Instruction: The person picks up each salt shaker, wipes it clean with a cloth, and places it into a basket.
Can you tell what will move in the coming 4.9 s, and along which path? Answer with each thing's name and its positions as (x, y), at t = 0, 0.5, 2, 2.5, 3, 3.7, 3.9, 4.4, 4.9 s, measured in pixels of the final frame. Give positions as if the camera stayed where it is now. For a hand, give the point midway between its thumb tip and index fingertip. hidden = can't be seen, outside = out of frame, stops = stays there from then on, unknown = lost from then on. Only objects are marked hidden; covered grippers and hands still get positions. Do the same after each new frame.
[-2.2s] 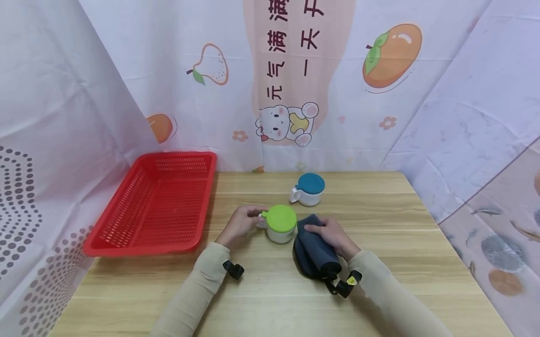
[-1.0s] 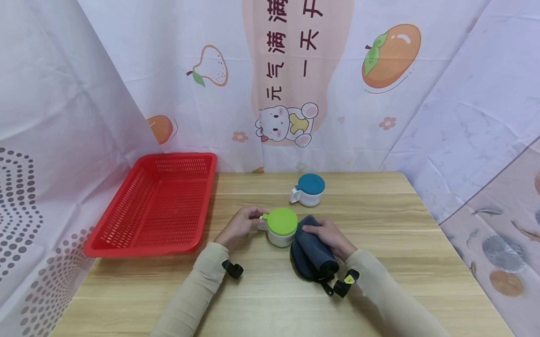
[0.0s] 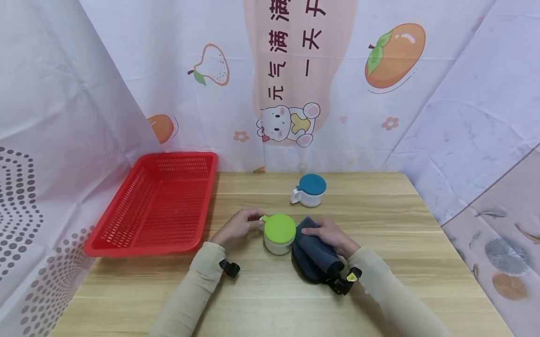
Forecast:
dark gray cloth: (315, 253) (314, 253) (314, 246) (310, 233) (305, 229) (312, 243) (314, 248) (314, 254) (313, 253)
right hand: (302, 234) (300, 234) (297, 226) (291, 218) (286, 211) (298, 226) (298, 227) (305, 235) (302, 234)

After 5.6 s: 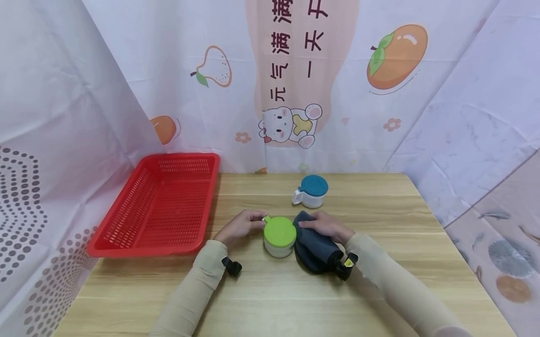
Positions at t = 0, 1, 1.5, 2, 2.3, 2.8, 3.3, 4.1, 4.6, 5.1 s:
dark gray cloth: (316, 245) (308, 232) (302, 227) (299, 228) (301, 228) (308, 233) (312, 236) (310, 232) (316, 238) (319, 241)
right hand: (301, 229) (289, 218) (280, 217) (278, 219) (282, 221) (289, 222) (292, 219) (292, 216) (300, 214) (308, 220)

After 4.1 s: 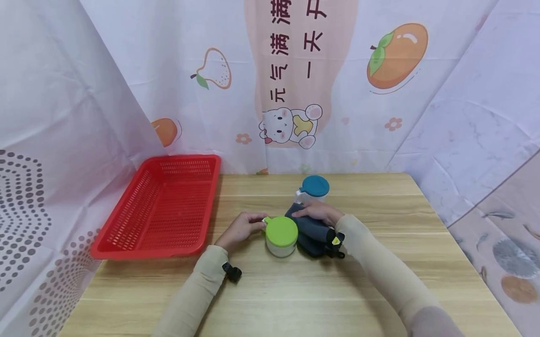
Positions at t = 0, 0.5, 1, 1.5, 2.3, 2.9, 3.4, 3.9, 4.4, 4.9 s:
white salt shaker with green lid: (281, 236) (283, 233) (287, 229) (287, 230) (288, 230) (292, 225) stops
dark gray cloth: (311, 233) (317, 239) (321, 242) (322, 250) (321, 257) (329, 245) (332, 235) (331, 228) (332, 223) (328, 215)
right hand: (293, 216) (301, 214) (309, 221) (314, 229) (310, 237) (315, 224) (319, 217) (318, 212) (315, 210) (309, 210)

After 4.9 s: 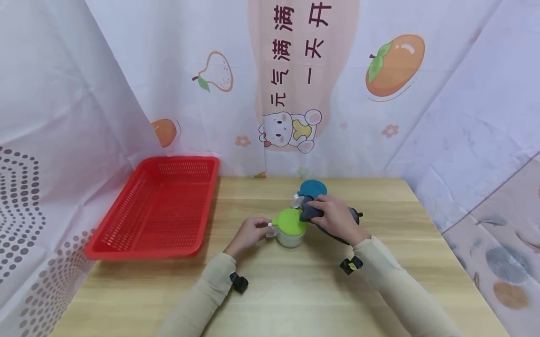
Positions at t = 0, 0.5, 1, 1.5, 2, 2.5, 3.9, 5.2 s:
dark gray cloth: (326, 218) (323, 212) (323, 216) (320, 216) (314, 213) (310, 206) (329, 211) (330, 219)
right hand: (307, 213) (300, 216) (295, 226) (291, 228) (282, 225) (280, 217) (303, 214) (300, 227)

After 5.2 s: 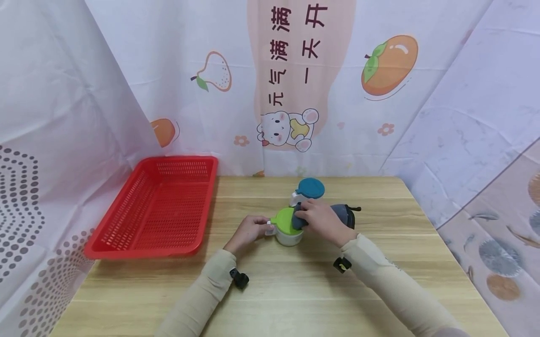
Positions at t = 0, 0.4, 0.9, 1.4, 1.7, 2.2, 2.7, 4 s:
dark gray cloth: (327, 215) (325, 216) (316, 216) (309, 212) (307, 208) (310, 202) (320, 203) (327, 216)
right hand: (298, 224) (295, 225) (285, 228) (278, 225) (277, 219) (281, 211) (291, 210) (298, 222)

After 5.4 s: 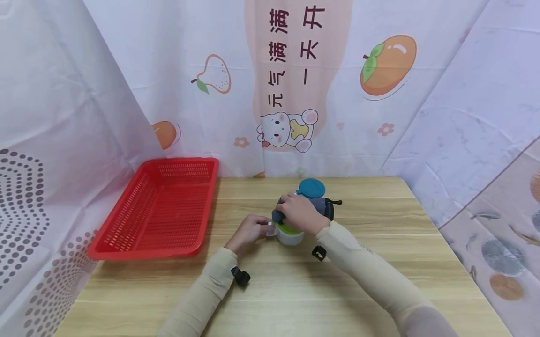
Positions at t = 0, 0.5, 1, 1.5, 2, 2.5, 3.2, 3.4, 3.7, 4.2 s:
dark gray cloth: (307, 209) (314, 215) (316, 222) (320, 231) (323, 238) (320, 249) (325, 245) (327, 241) stops
right hand: (278, 217) (288, 209) (295, 205) (304, 211) (307, 219) (305, 229) (310, 227) (312, 223) (313, 220) (314, 218)

